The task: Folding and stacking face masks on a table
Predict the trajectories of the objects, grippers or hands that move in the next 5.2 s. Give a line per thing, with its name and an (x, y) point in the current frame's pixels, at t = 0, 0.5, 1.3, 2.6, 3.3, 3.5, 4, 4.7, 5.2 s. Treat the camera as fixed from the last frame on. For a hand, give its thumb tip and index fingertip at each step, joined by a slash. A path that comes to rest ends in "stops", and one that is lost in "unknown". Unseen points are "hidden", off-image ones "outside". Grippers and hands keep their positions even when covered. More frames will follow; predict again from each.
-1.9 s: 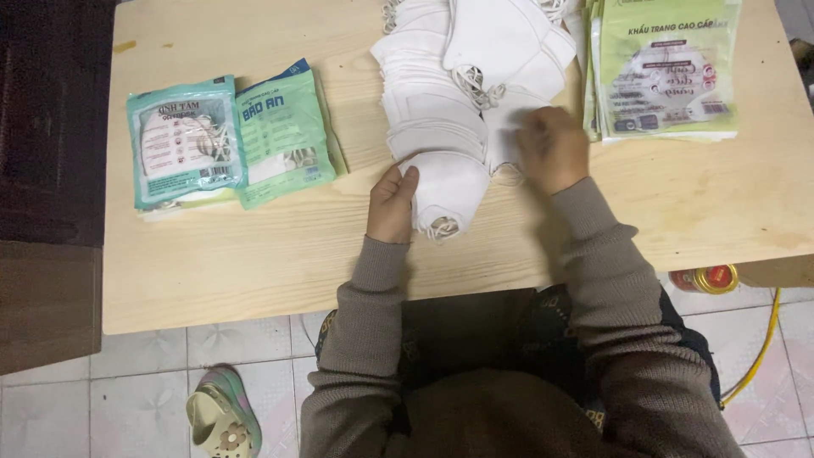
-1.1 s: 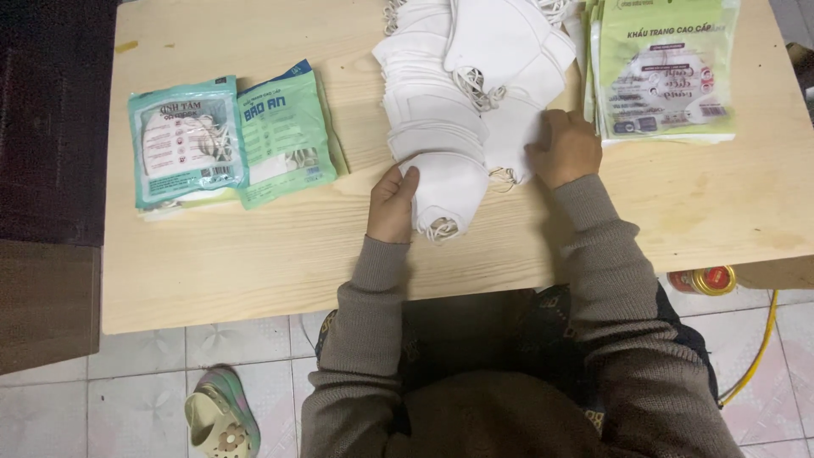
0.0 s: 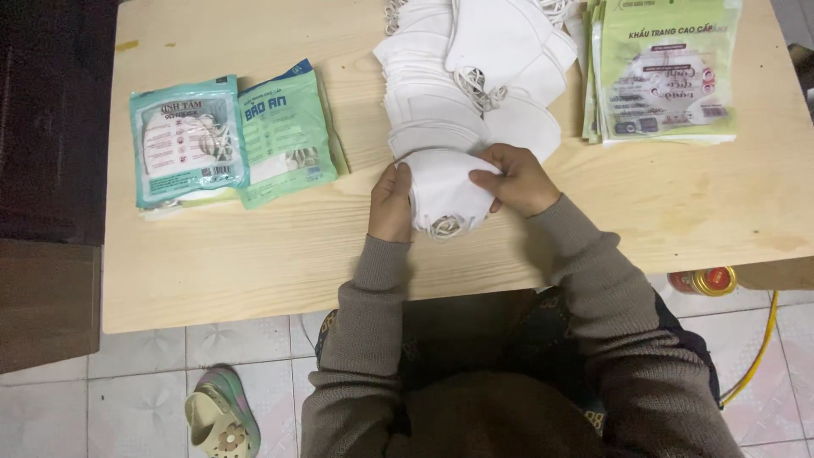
white folded face mask: (521, 130) (518, 134) (533, 130) (451, 186) hidden hidden hidden hidden hidden
white folded face mask: hidden hidden hidden (524, 132) (458, 178) (455, 182) stops
left hand: (401, 163)/(410, 151) (412, 170)/(396, 140) (422, 176)/(426, 157) (415, 164)/(419, 154) (408, 163)/(414, 153) (411, 172)/(415, 161) (399, 173)/(407, 167) (407, 162)/(415, 157) (408, 163)/(418, 162)
right hand: (469, 172)/(472, 166) (528, 140)/(544, 118) (566, 116)/(570, 110) (561, 125)/(568, 121) (489, 151)/(497, 147) (481, 160)/(488, 154) (537, 140)/(557, 104) (552, 126)/(561, 111) (569, 114)/(570, 115)

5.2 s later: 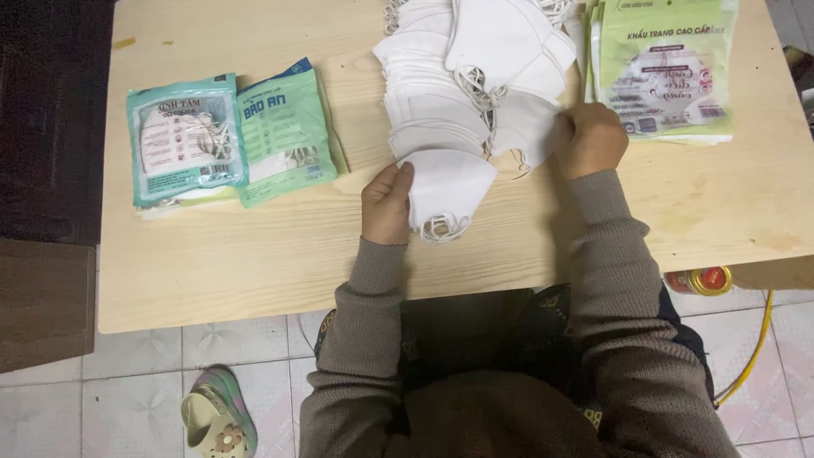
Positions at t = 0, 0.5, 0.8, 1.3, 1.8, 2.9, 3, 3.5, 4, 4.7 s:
white folded face mask: (525, 125) (492, 162) (456, 175) (446, 177) (447, 180) hidden hidden hidden hidden hidden
white folded face mask: hidden hidden (528, 117) (528, 117) (523, 127) (454, 180) (449, 180) (450, 180) (450, 180) hidden
white folded face mask: hidden hidden hidden hidden hidden (518, 121) (518, 121) (515, 133) (515, 136) (463, 184)
right hand: (567, 115)/(568, 116) (538, 124)/(533, 120) (487, 151)/(489, 146) (516, 130)/(516, 127) (555, 123)/(561, 111) (502, 138)/(501, 134) (533, 126)/(537, 112) (546, 130)/(548, 127) (542, 139)/(547, 130) (488, 160)/(490, 150)

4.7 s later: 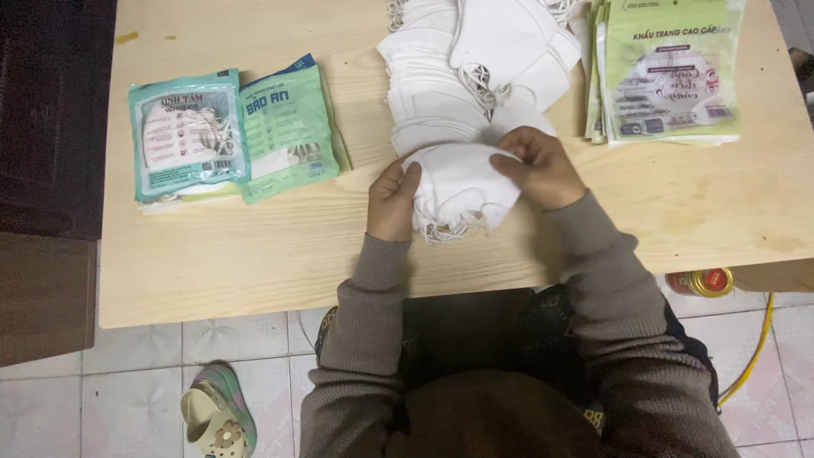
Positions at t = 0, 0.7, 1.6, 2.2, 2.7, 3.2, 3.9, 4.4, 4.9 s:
stack of white face masks: (446, 169) (451, 168) (444, 170) (443, 177) (431, 176) (510, 129) (528, 122) stops
white folded face mask: (521, 118) (519, 133) (472, 188) (367, 160) (341, 154) (379, 162) (445, 188) (446, 189) (437, 183)
white folded face mask: hidden hidden hidden hidden hidden hidden (510, 138) (510, 138) (496, 177)
left hand: (413, 161)/(417, 149) (419, 164)/(415, 145) (428, 167)/(427, 158) (321, 155)/(324, 138) (298, 159)/(303, 153) (332, 159)/(336, 153) (408, 164)/(416, 160) (408, 168)/(417, 166) (408, 162)/(418, 159)
right hand: (491, 157)/(493, 148) (533, 140)/(556, 99) (490, 163)/(488, 157) (456, 185)/(472, 130) (440, 184)/(463, 119) (524, 135)/(568, 80) (518, 141)/(530, 116) (520, 139)/(527, 119) (491, 158)/(493, 149)

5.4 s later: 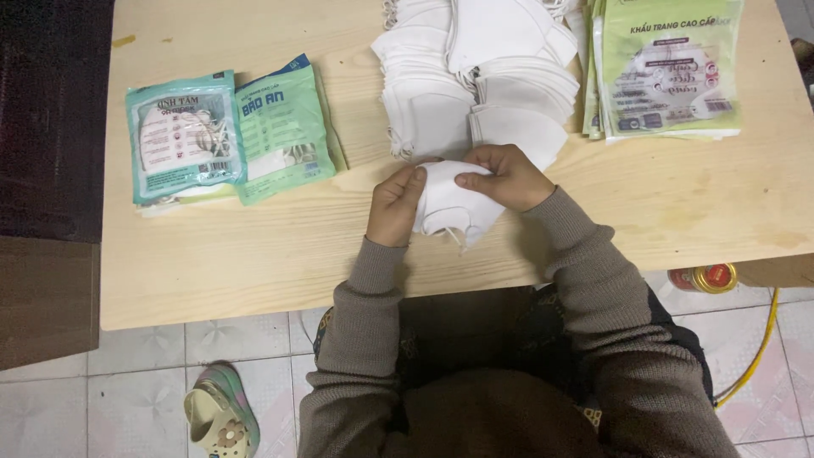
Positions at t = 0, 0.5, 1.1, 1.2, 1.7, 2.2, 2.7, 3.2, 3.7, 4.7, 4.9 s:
white folded face mask: (455, 197) (449, 192) (442, 188) (438, 188) hidden hidden hidden hidden hidden hidden hidden
white folded face mask: (519, 131) (519, 131) (503, 145) (502, 145) (471, 191) (458, 198) (459, 194) (453, 195) (449, 188) (437, 182) (427, 182)
white folded face mask: hidden hidden hidden hidden (511, 126) (511, 126) (511, 126) (511, 126) (500, 137) (524, 125) (484, 174)
left hand: (423, 162)/(438, 165) (422, 167)/(433, 158) (414, 166)/(422, 158) (407, 169)/(415, 162) (404, 170)/(413, 164) (422, 166)/(435, 158) (411, 162)/(426, 157) (423, 165)/(438, 163) (420, 167)/(424, 157) (409, 166)/(412, 149) (406, 161)/(411, 147)
right hand: (456, 177)/(460, 174) (483, 142)/(493, 128) (516, 127)/(519, 119) (522, 121)/(519, 117) (482, 162)/(476, 151) (461, 168)/(462, 159) (469, 164)/(467, 155) (450, 171)/(460, 163) (509, 137)/(518, 118) (558, 101)/(569, 99) (488, 140)/(491, 124)

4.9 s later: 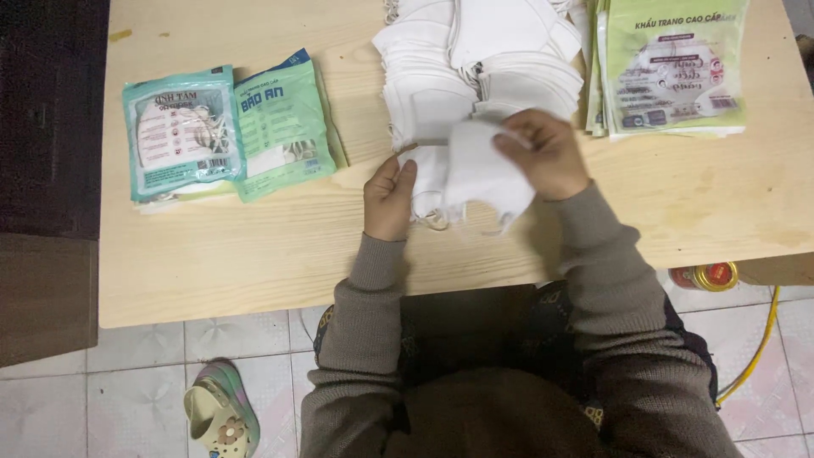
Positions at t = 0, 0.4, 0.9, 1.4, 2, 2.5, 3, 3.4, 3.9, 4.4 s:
white folded face mask: (487, 172) (454, 186) (445, 182) (443, 182) hidden hidden hidden hidden hidden hidden
white folded face mask: hidden (509, 128) (509, 128) (499, 148) (465, 189) (453, 194) (446, 186) (443, 184) (435, 183) hidden
white folded face mask: hidden hidden hidden hidden (518, 123) (518, 123) (502, 135) (503, 140) (499, 174) (455, 197)
left hand: (407, 158)/(412, 144) (414, 160)/(418, 146) (406, 168)/(407, 156) (409, 159)/(410, 145) (410, 163)/(413, 149) (422, 165)/(423, 150) (410, 172)/(412, 162) (413, 162)/(415, 150) (409, 167)/(409, 154) (423, 162)/(426, 153)
right hand: (490, 137)/(494, 121) (459, 159)/(461, 151) (499, 136)/(504, 118) (515, 135)/(521, 128) (473, 162)/(479, 149) (455, 170)/(460, 159) (513, 142)/(523, 113) (517, 138)/(524, 112) (507, 147)/(516, 132) (452, 175)/(456, 166)

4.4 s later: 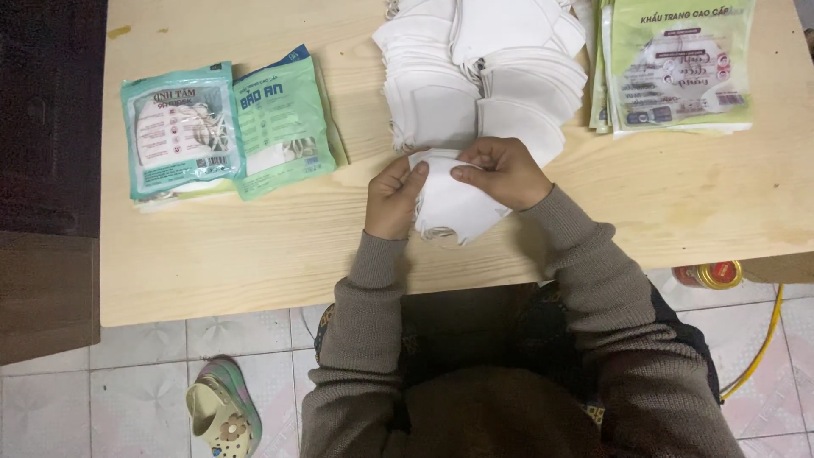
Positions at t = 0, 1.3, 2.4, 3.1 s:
white folded face mask: (457, 196) (458, 175) hidden hidden
white folded face mask: (521, 125) (508, 134) (461, 187) (449, 176)
right hand: (453, 173)/(458, 164) (525, 139)/(534, 111) (465, 164)/(468, 149) (527, 137)/(536, 107)

